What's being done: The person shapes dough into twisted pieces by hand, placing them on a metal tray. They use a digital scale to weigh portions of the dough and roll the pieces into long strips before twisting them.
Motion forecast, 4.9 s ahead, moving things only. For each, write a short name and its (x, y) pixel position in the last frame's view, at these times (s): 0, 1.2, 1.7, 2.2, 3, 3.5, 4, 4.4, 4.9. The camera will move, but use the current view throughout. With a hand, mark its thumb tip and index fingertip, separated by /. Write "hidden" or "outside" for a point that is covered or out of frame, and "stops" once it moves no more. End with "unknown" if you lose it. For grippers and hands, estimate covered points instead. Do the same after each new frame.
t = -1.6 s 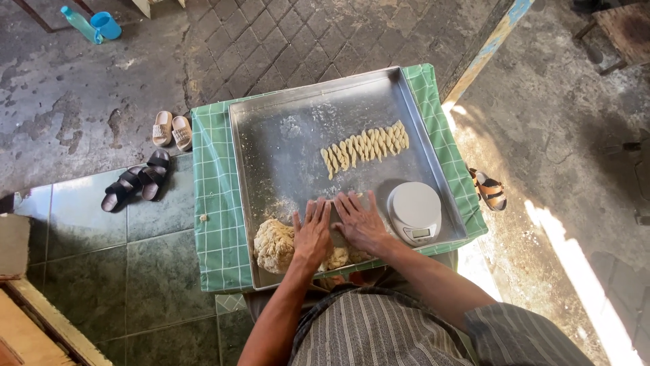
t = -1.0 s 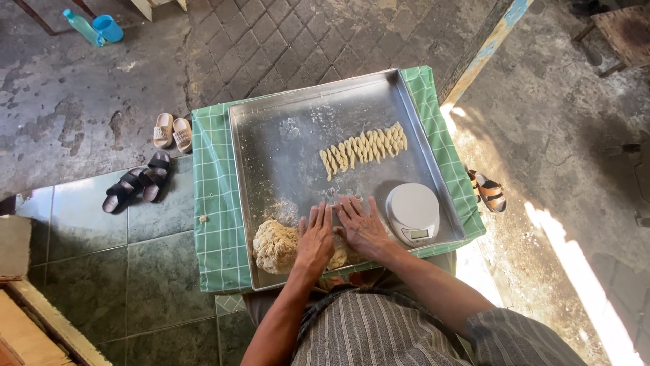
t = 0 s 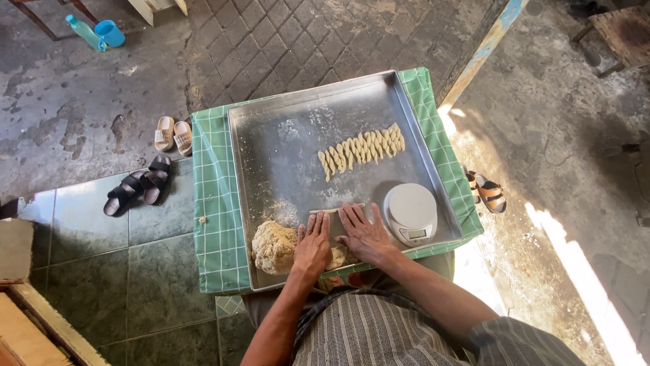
thin strip of dough: (334, 210) (332, 207) (330, 212) (330, 187) (325, 201) (327, 201) (328, 200) (327, 208) (322, 207)
left hand: (324, 246)/(327, 215) (315, 215)/(318, 209) (324, 220)/(326, 193) (324, 213)/(324, 187) (320, 225)/(319, 197) (319, 223)/(318, 196) (313, 229)/(314, 200) (314, 244)/(315, 215) (324, 230)/(315, 208)
right hand: (335, 235)/(339, 209) (346, 203)/(341, 199) (329, 212)/(329, 189) (334, 205)/(331, 185) (325, 215)/(328, 191) (327, 215)/(334, 189) (329, 218)/(338, 192) (332, 234)/(340, 207) (321, 231)/(324, 205)

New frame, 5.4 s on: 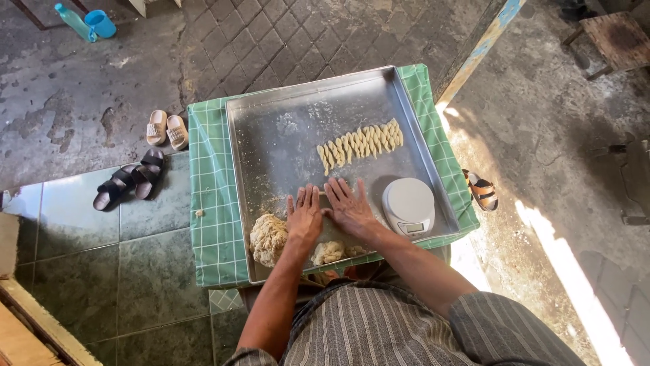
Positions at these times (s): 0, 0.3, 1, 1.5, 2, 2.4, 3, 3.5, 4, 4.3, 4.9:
thin strip of dough: (323, 193) (331, 203) (328, 206) (327, 203) (329, 205) (332, 198) (330, 200) (330, 200) (328, 196) (325, 197) (333, 195)
left hand: (326, 213)/(316, 190) (310, 234)/(311, 206) (320, 240)/(321, 209) (318, 232)/(321, 205) (311, 217)/(316, 202) (317, 219)/(322, 198) (328, 229)/(327, 204) (321, 231)/(324, 202) (315, 229)/(318, 199) (327, 223)/(320, 197) (316, 225)/(320, 202)
right hand: (321, 211)/(327, 187) (346, 214)/(348, 205) (335, 218)/(333, 204) (331, 225)/(329, 202) (340, 206)/(340, 196) (341, 205)/(340, 194) (329, 226)/(331, 200) (331, 222)/(335, 196) (334, 213)/(340, 187) (322, 219)/(328, 196) (340, 212)/(340, 193)

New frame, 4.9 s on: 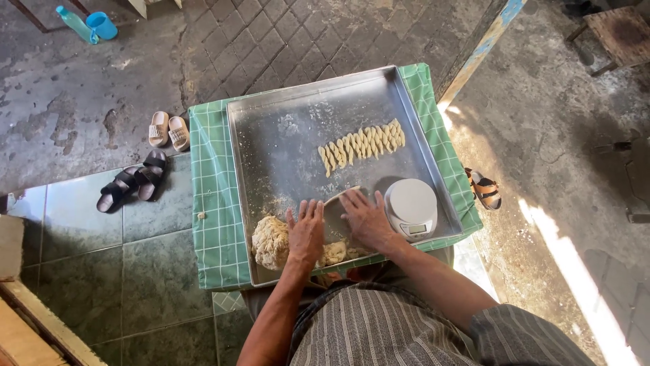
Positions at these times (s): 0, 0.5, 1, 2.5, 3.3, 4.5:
left hand: (316, 227)/(321, 205) (318, 223)/(321, 198) (320, 233)/(321, 205) (311, 216)/(317, 210) (330, 225)/(330, 199) (332, 216)/(325, 192)
right hand: (340, 215)/(340, 196) (335, 212)/(335, 194) (330, 224)/(334, 198) (347, 202)/(342, 190) (335, 220)/(336, 193) (330, 211)/(335, 186)

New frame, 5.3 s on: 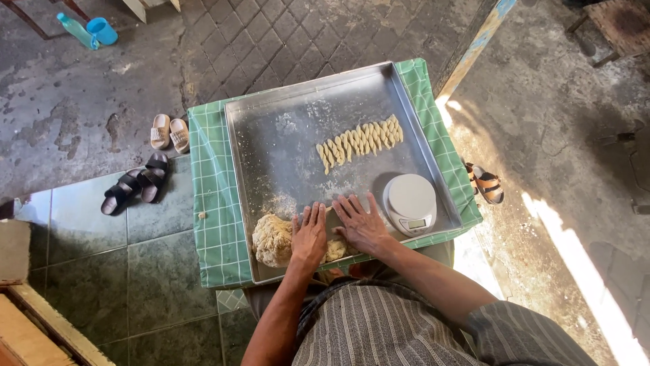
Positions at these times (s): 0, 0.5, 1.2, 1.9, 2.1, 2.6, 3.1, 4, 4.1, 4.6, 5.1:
thin strip of dough: (329, 208) (324, 202) (328, 201) (327, 203) (323, 198) (327, 207) (333, 204) (329, 201) (325, 192) (327, 195) (328, 202)
left hand: (323, 232)/(322, 207) (310, 217)/(313, 195) (322, 238)/(324, 208) (315, 243)/(318, 211) (311, 230)/(314, 196) (316, 243)/(314, 213) (323, 225)/(325, 199) (328, 203)/(321, 185) (321, 203)/(318, 188) (322, 209)/(321, 198) (331, 216)/(321, 196)
right hand: (330, 227)/(333, 203) (331, 216)/(335, 193) (332, 228)/(336, 202) (334, 229)/(339, 202) (323, 217)/(330, 191) (333, 230)/(340, 202) (337, 208)/(337, 185) (332, 203)/(330, 184) (334, 199)/(331, 188) (334, 195)/(331, 189) (331, 210)/(329, 196)

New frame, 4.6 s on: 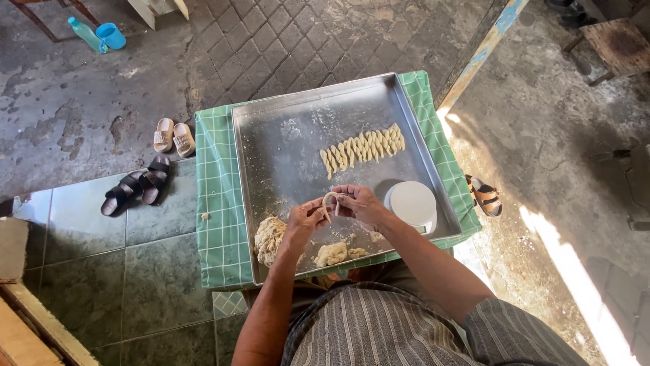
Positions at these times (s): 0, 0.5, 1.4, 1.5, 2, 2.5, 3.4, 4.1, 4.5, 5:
thin strip of dough: (329, 197) (331, 204) (333, 216) (332, 217) (332, 226) stops
left hand: (324, 211)/(323, 201) (333, 218)/(323, 198) (327, 225)/(328, 216) (324, 225)/(326, 218) (323, 228)/(324, 222) (317, 229)/(321, 230) (325, 239)/(324, 239) (321, 242)/(320, 243) stops
right hand: (337, 197)/(333, 191) (333, 211)/(332, 199) (332, 215)/(333, 211) (333, 216)/(334, 213) (331, 213)/(332, 223) (332, 229)/(335, 227) (336, 228)/(336, 224) (337, 224)/(333, 224) stops

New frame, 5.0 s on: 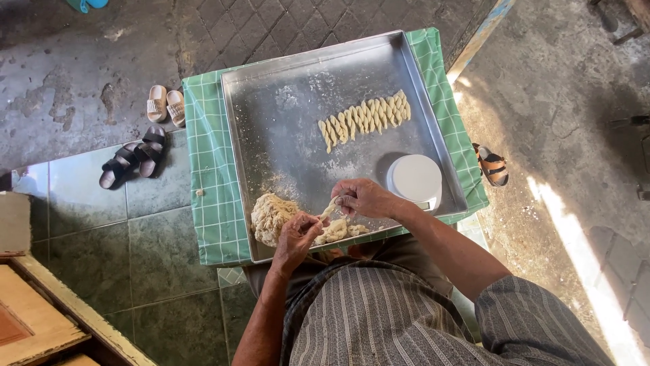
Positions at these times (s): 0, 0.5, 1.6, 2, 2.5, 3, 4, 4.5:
left hand: (320, 224)/(318, 223) (321, 222)/(321, 222) (321, 212)/(321, 209) (316, 214)/(317, 214) (307, 206)/(317, 225) (317, 208)/(325, 224) (316, 196)/(321, 199) (318, 200)/(321, 199)
right hand: (338, 200)/(335, 198) (341, 200)/(334, 197) (338, 194)/(332, 192) (334, 200)/(331, 199) (333, 193)/(330, 196) (333, 191)/(329, 187) (333, 199)/(330, 198) (334, 207)/(327, 210)

